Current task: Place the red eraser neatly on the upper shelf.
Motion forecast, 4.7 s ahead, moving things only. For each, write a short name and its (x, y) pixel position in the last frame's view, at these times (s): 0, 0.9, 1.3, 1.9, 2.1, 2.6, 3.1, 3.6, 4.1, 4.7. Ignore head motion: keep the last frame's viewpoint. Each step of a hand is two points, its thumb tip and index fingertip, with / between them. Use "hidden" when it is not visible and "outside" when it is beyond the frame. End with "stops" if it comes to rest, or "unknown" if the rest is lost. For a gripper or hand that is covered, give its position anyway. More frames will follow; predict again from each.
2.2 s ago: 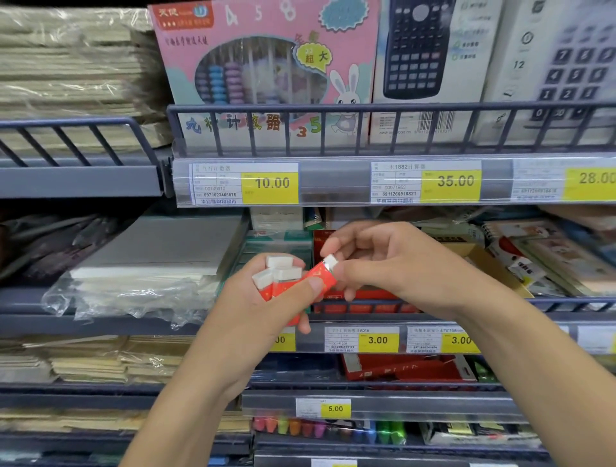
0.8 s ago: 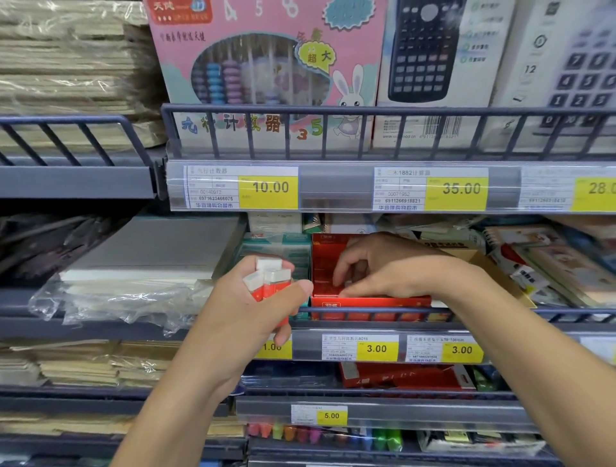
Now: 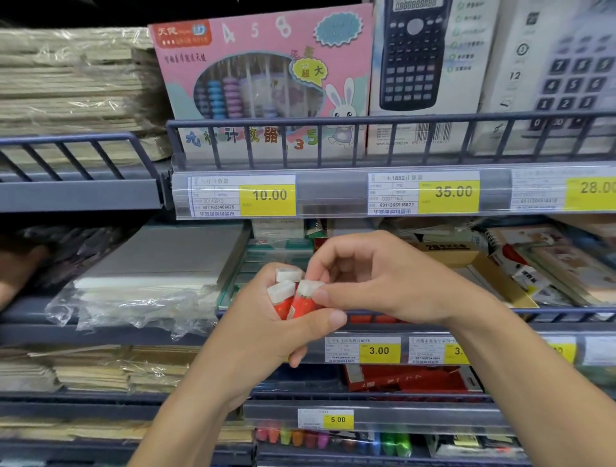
red and white eraser: (304, 299) (379, 255) (377, 285) hidden hidden hidden hidden hidden hidden hidden
red and white eraser: (288, 276) (273, 269) (285, 275) (304, 285) (310, 279) (322, 291) (335, 263) (336, 297) (333, 304) hidden
red and white eraser: (282, 299) (270, 287) (265, 283) (274, 289) (277, 290) (283, 282) (275, 277) (266, 272) (268, 274) (322, 268)
left hand: (342, 318)/(312, 289) (290, 292)/(286, 278) (286, 277)/(303, 280) (311, 273)/(319, 272) (318, 272)/(323, 266) (323, 268)/(321, 277) (312, 260)/(311, 264) (285, 270)/(285, 265) (294, 261)/(290, 268) (317, 256)/(324, 241)
right hand: (316, 292)/(313, 286) (364, 270)/(363, 257) (368, 298)/(362, 282) (369, 305)/(362, 290) (361, 285)/(357, 273) (334, 277)/(314, 262) (352, 254)/(346, 257) (335, 293)/(349, 292) (329, 299)/(352, 292) (328, 271)/(326, 262)

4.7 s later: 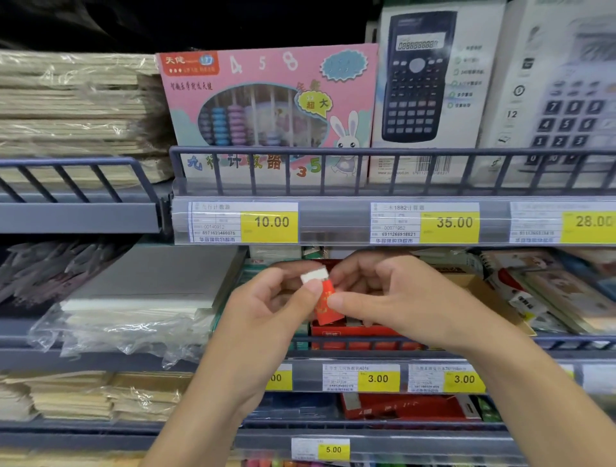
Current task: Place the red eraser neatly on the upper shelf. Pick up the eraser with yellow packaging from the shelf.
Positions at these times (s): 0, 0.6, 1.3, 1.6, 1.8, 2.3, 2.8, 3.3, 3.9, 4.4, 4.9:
red and white eraser: (322, 296) (386, 303) (379, 322) (379, 327) (378, 328) hidden hidden hidden hidden hidden hidden
left hand: (319, 283)/(325, 267) (346, 324)/(344, 314) (343, 329)/(347, 327) (344, 330)/(346, 328) (342, 331)/(346, 327) (284, 344)/(291, 333) outside outside outside outside outside
right hand: (329, 299)/(327, 288) (388, 290)/(393, 296) (370, 312)/(386, 314) (366, 321)/(385, 315) (365, 327)/(383, 317) (356, 333)/(351, 333) outside outside outside outside outside

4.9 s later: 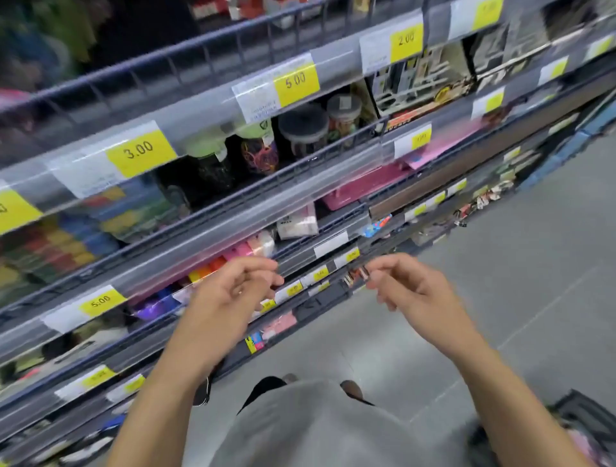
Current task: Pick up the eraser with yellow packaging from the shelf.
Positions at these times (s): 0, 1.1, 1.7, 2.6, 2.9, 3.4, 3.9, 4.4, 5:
left hand: (268, 273)/(280, 268) (215, 12)/(197, 25) outside outside outside outside outside outside outside
right hand: (375, 278)/(369, 275) outside outside outside outside (246, 7)/outside outside outside outside

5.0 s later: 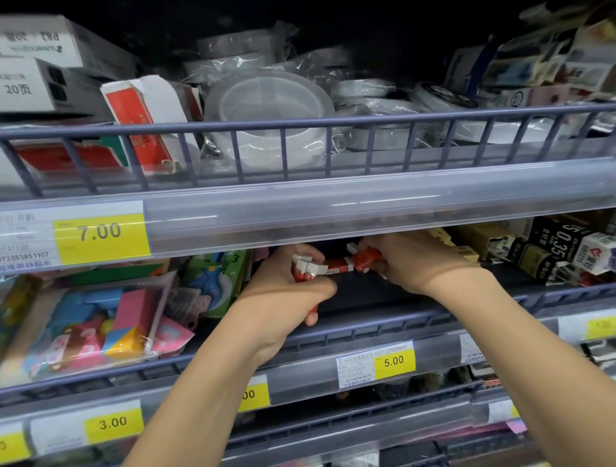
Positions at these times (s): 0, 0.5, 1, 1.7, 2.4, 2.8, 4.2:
red and white eraser: hidden hidden hidden (334, 279) (333, 379) outside outside
red and white eraser: hidden hidden hidden hidden (205, 396) outside hidden
left hand: (328, 285)/(324, 260) (343, 289)/(338, 257) (336, 279)/(329, 258) (308, 284)/(304, 264) (240, 397)/(239, 354) outside unknown
right hand: (366, 257)/(353, 243) (339, 295)/(333, 267) (346, 272)/(334, 260) (334, 289)/(328, 272) (326, 388)/(315, 356) outside outside

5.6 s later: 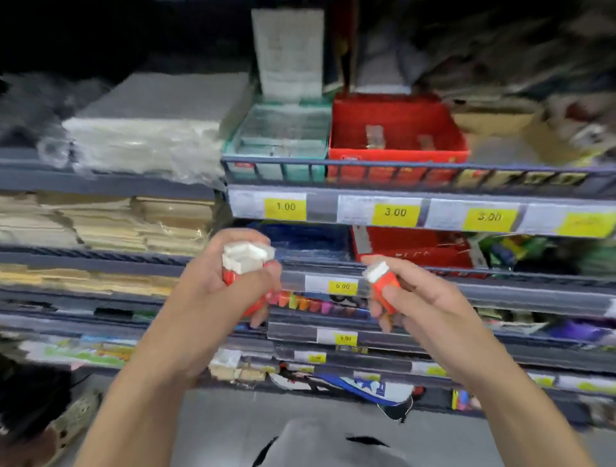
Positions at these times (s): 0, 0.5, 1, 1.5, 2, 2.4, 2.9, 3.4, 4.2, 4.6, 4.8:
red and white eraser: (383, 285) (452, 115) (405, 119) (398, 128) (397, 122) (396, 116) (394, 108) (394, 108) hidden hidden hidden
red and white eraser: (248, 267) (268, 109) (281, 86) (291, 92) (333, 95) (367, 64) (412, 129) (401, 149) stops
red and white eraser: hidden hidden hidden hidden (314, 92) (311, 93) (303, 77) (306, 90) (336, 91) (349, 73) (349, 79)
red and white eraser: hidden hidden hidden hidden hidden hidden (289, 72) (291, 84) (322, 83) (300, 68) (300, 72)
red and white eraser: hidden hidden hidden hidden hidden (303, 72) (292, 58) (296, 72) (317, 69) (299, 48) (300, 53)
left hand: (276, 270)/(268, 246) (305, 113)/(298, 82) (307, 86)/(293, 89) (322, 98)/(306, 112) (359, 110)/(355, 126) (351, 86)/(343, 108) (334, 77)/(325, 75) (335, 91)/(319, 101) (384, 95)/(337, 117) (356, 52)/(322, 133) (349, 55)/(338, 98)
right hand: (383, 287)/(366, 260) (436, 124)/(424, 97) (392, 117)/(389, 103) (393, 123)/(389, 117) (354, 96)/(335, 74) (386, 57)/(370, 71) (399, 127)/(393, 121) (389, 151)/(388, 140) (357, 70)/(350, 74) (361, 67)/(363, 80) (360, 83)/(350, 60)

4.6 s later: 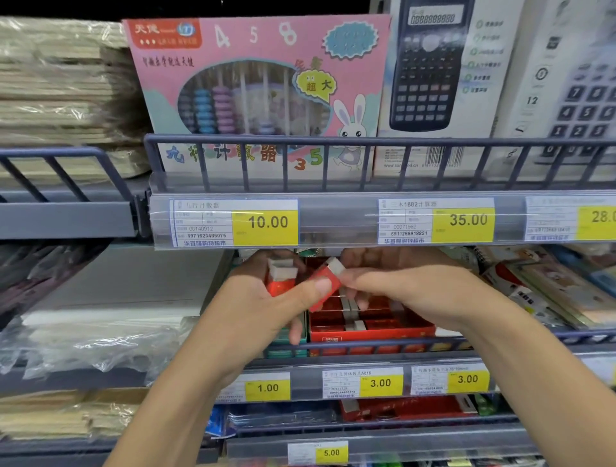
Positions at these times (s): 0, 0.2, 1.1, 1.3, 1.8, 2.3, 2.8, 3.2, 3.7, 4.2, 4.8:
red and white eraser: (325, 282) (325, 284) (326, 286) (323, 292) hidden hidden hidden hidden hidden (328, 298) (328, 298)
red and white eraser: (282, 280) (282, 279) (288, 282) (293, 284) (311, 298) (333, 291) (328, 305) stops
red and white eraser: (280, 265) (281, 265) (269, 269) (269, 271) (281, 282) (264, 279) (287, 292) (308, 290) (333, 276) (377, 291) (369, 295)
left hand: (332, 282)/(303, 325) (326, 280)/(315, 288) (290, 264)/(288, 276) (300, 262)/(297, 283) (319, 271)/(321, 322) (274, 282)/(283, 286) (302, 288)/(305, 274) (313, 286)/(301, 279) (321, 280)/(299, 287) (338, 343)/(327, 330) (334, 346)/(332, 322)
right hand: (335, 278)/(337, 286) (335, 289)/(324, 269) (327, 286)/(327, 280) (327, 291)/(323, 286) (323, 301)/(316, 284) (338, 295)/(339, 282) (332, 306)/(332, 299) (335, 286)/(329, 265) (338, 293)/(333, 283) (378, 295)/(363, 275) (369, 288)/(357, 284)

